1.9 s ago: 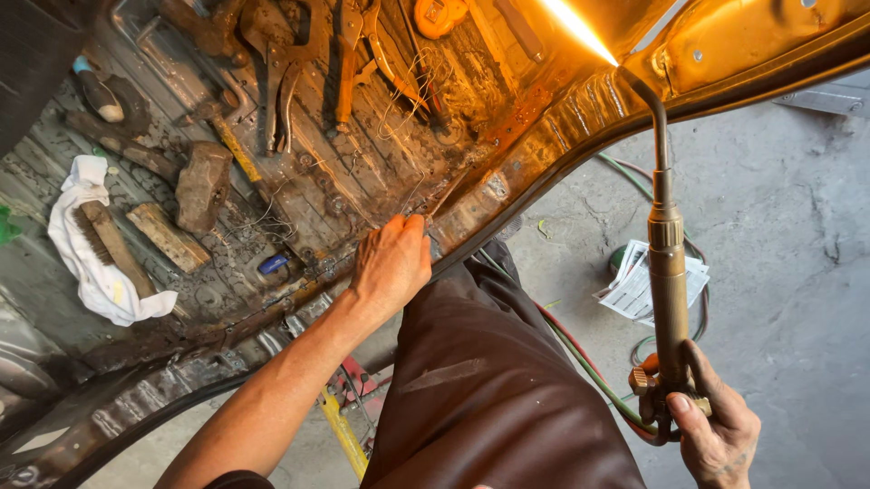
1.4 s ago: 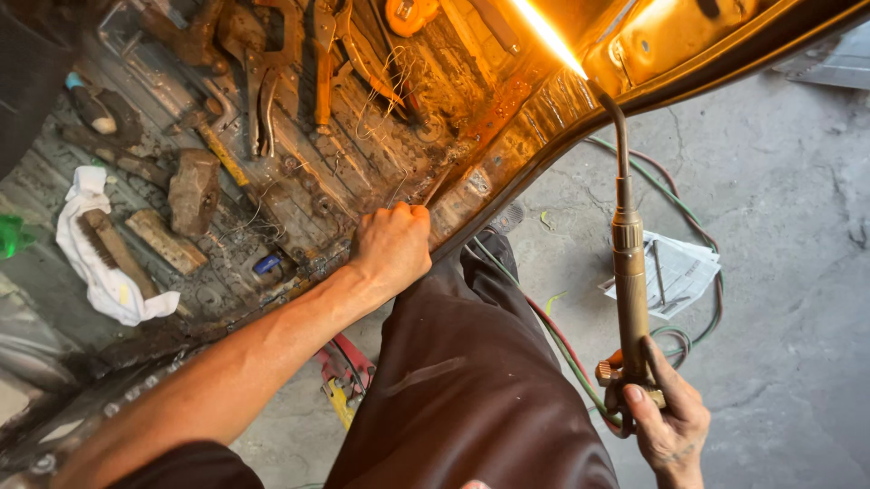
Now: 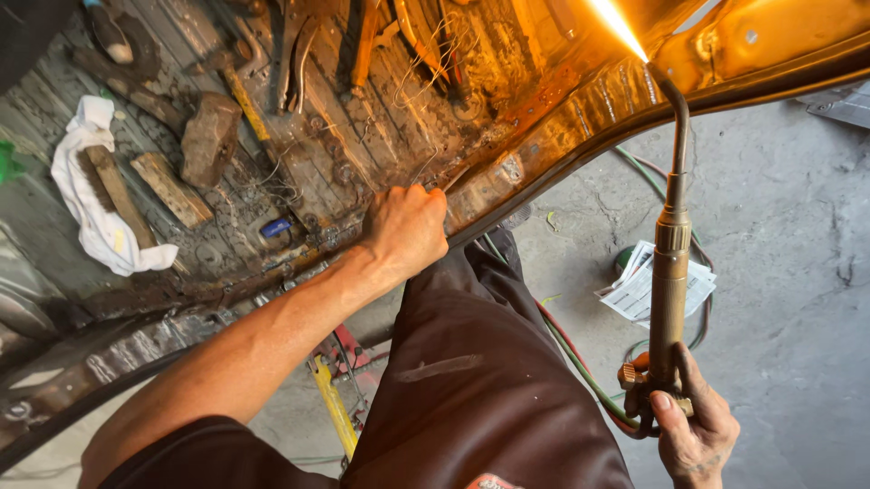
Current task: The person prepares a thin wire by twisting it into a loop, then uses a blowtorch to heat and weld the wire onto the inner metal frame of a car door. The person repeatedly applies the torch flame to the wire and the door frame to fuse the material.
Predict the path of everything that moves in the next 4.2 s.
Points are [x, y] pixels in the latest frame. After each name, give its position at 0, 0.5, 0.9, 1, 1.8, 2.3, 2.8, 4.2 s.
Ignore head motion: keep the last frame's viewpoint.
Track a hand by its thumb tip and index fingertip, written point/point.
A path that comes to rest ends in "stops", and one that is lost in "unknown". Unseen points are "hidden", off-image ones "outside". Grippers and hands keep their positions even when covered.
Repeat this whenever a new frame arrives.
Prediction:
brass welding torch: [670, 278] [675, 281] [700, 285] [690, 286] [651, 287] [616, 272] [599, 256] [561, 233]
blue-handled screwdriver: [442, 192] [414, 190] [429, 193] [432, 188] hidden hidden hidden hidden
left hand: [427, 222]/[424, 214] [405, 198]/[400, 201] [421, 202]/[417, 201] [422, 201]/[419, 201] [429, 186]/[428, 195] [465, 185]/[454, 180] [459, 180]/[460, 174] [468, 163]/[467, 163]
right hand: [659, 392]/[678, 345] [664, 407]/[686, 359] [690, 410]/[713, 364] [690, 409]/[709, 363] [685, 417]/[693, 359] [648, 373]/[648, 306] [631, 336]/[625, 276] [594, 299]/[582, 242]

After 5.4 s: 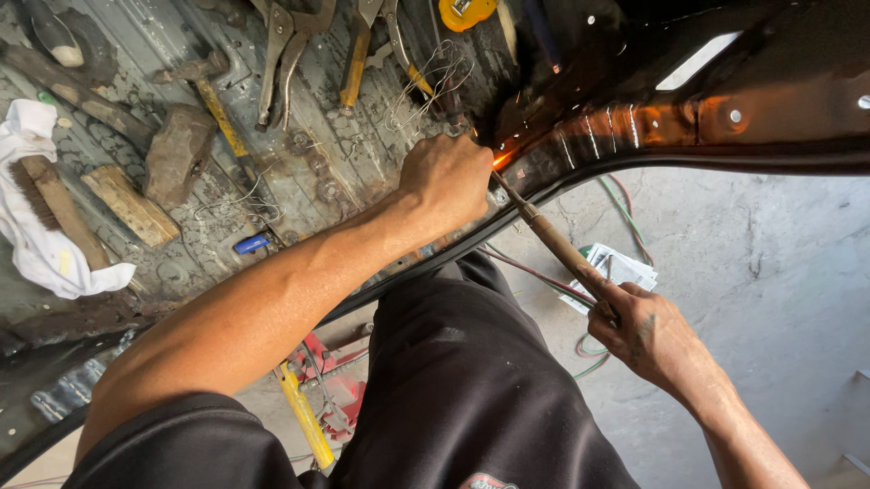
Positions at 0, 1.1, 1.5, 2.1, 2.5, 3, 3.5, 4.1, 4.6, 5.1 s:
brass welding torch: [560, 249] [563, 262] [569, 260] [571, 259] [560, 268] [558, 269] [552, 274] [549, 276] [567, 267] [558, 269]
right hand: [589, 321]/[581, 262] [597, 341]/[590, 286] [601, 340]/[594, 283] [604, 339]/[601, 292] [593, 344]/[586, 291] [593, 349]/[588, 299] [590, 353]/[580, 296] [587, 356]/[575, 297] [600, 349]/[593, 293] [592, 352]/[584, 291]

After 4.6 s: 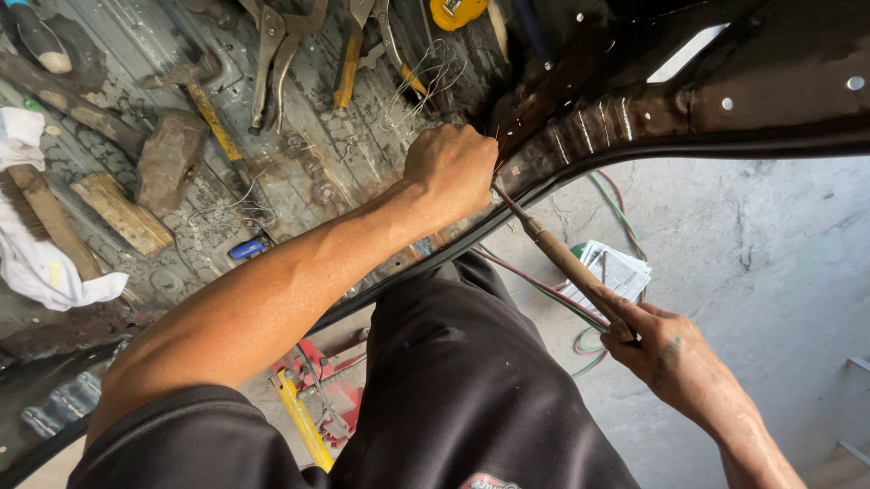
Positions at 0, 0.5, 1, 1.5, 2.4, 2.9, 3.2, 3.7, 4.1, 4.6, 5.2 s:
brass welding torch: [565, 261] [556, 263] [541, 272] [541, 270] [567, 256] [561, 262] [556, 263] [555, 266] [556, 263] [554, 263] [562, 255]
right hand: [601, 341]/[592, 286] [594, 344]/[583, 285] [578, 345]/[569, 294] [582, 347]/[572, 294] [603, 339]/[597, 282] [597, 343]/[589, 284] [594, 344]/[584, 286] [591, 346]/[580, 286] [592, 341]/[581, 279] [590, 338]/[577, 282] [594, 336]/[583, 273]

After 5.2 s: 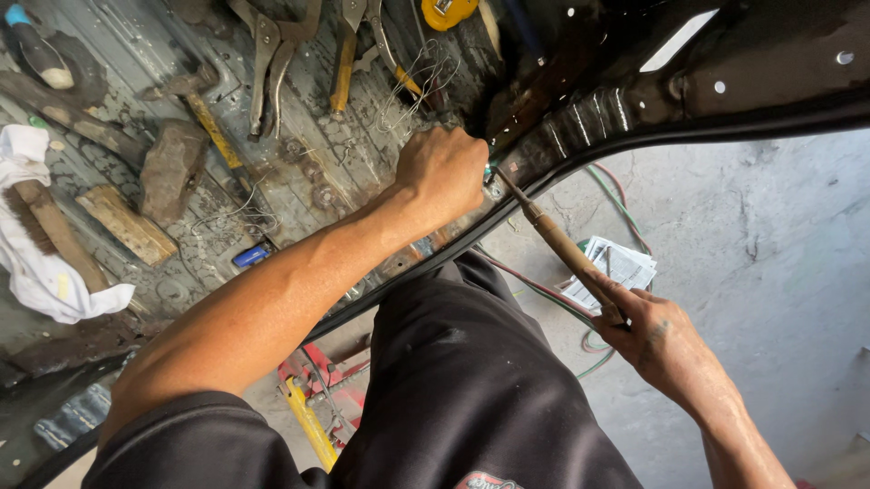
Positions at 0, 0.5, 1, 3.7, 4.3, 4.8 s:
brass welding torch: [563, 247] [596, 245] [628, 247] [666, 180] [636, 197] [634, 197]
blue-handled screwdriver: hidden hidden [426, 199] [226, 131] stops
left hand: [456, 173]/[457, 181] [440, 185]/[442, 190] [414, 213]/[411, 204] [152, 203]/[108, 187] [142, 226]/[96, 218] [204, 174]/[140, 134]
right hand: [598, 328]/[584, 265] [607, 335]/[619, 276] [619, 353]/[649, 297] [644, 290]/[679, 244] [625, 307]/[654, 257] [628, 307]/[657, 259]

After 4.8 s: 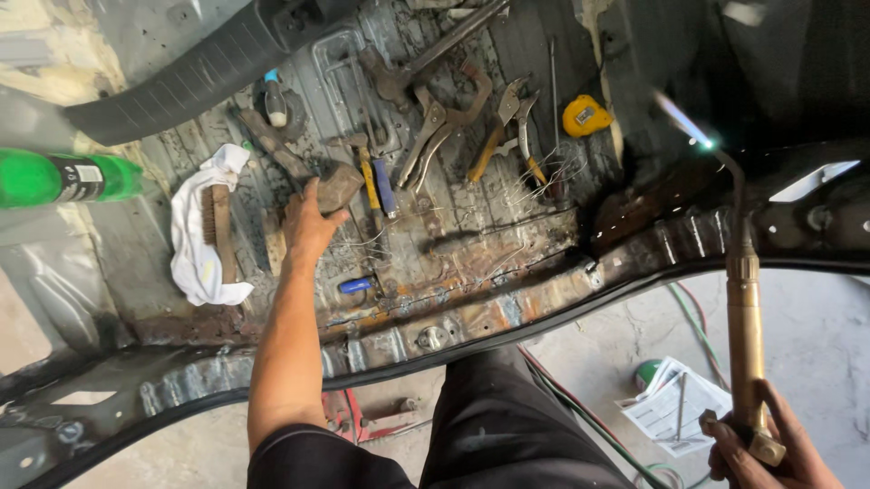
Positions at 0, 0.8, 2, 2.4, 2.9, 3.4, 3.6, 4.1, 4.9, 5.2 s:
brass welding torch: [745, 319] [730, 315] [715, 317] [715, 315] [727, 331] [720, 374] [716, 361] [721, 351] [710, 360] [703, 356]
long-handled ball-peen hammer: [442, 46] [442, 46] [442, 46] [442, 46] [442, 46] [470, 37] [422, 72] [447, 274] [470, 285] [475, 276]
left hand: [347, 212]/[314, 173] [348, 220]/[316, 172] [349, 218]/[312, 169] [364, 196]/[353, 183] [418, 103]/[414, 66] [418, 91]/[412, 77] [413, 145]/[404, 138] [472, 260]/[482, 255] [486, 260]/[497, 282] [490, 272]/[470, 297]
right hand: [730, 434]/[768, 390] [711, 421]/[746, 380] [703, 425]/[735, 380] [702, 425]/[734, 379] [702, 441]/[741, 402] [686, 474]/[731, 431] [677, 458]/[726, 416] [689, 449]/[732, 404] [679, 459]/[721, 414] [674, 456]/[715, 410]

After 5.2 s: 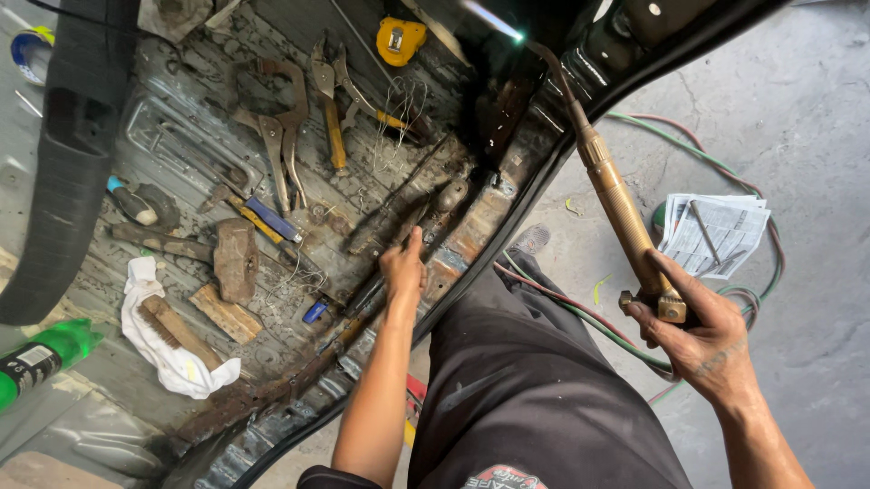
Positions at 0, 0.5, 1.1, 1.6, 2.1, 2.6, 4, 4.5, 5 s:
brass welding torch: [617, 206] [642, 209] [630, 210] [639, 205] [657, 221] [680, 215] [680, 208] [685, 177] [639, 157]
long-handled ball-peen hammer: [400, 244] [395, 240] [409, 247] [408, 250] [408, 254] [401, 248] [407, 264] stops
left hand: [419, 229]/[416, 262] [438, 220]/[417, 199] [469, 227]/[445, 219] [473, 220]/[447, 216] [468, 223]/[450, 206] [454, 212]/[437, 190] [475, 306]/[475, 298] [512, 327]/[511, 323] [533, 396]/[520, 393]
right hand: [631, 317]/[650, 253] [650, 324]/[677, 265] [649, 322]/[671, 262] [660, 318]/[680, 257] [674, 334]/[696, 273] [690, 341]/[720, 279] [722, 329]/[739, 269] [743, 271]/[746, 213] [702, 243]/[691, 184]

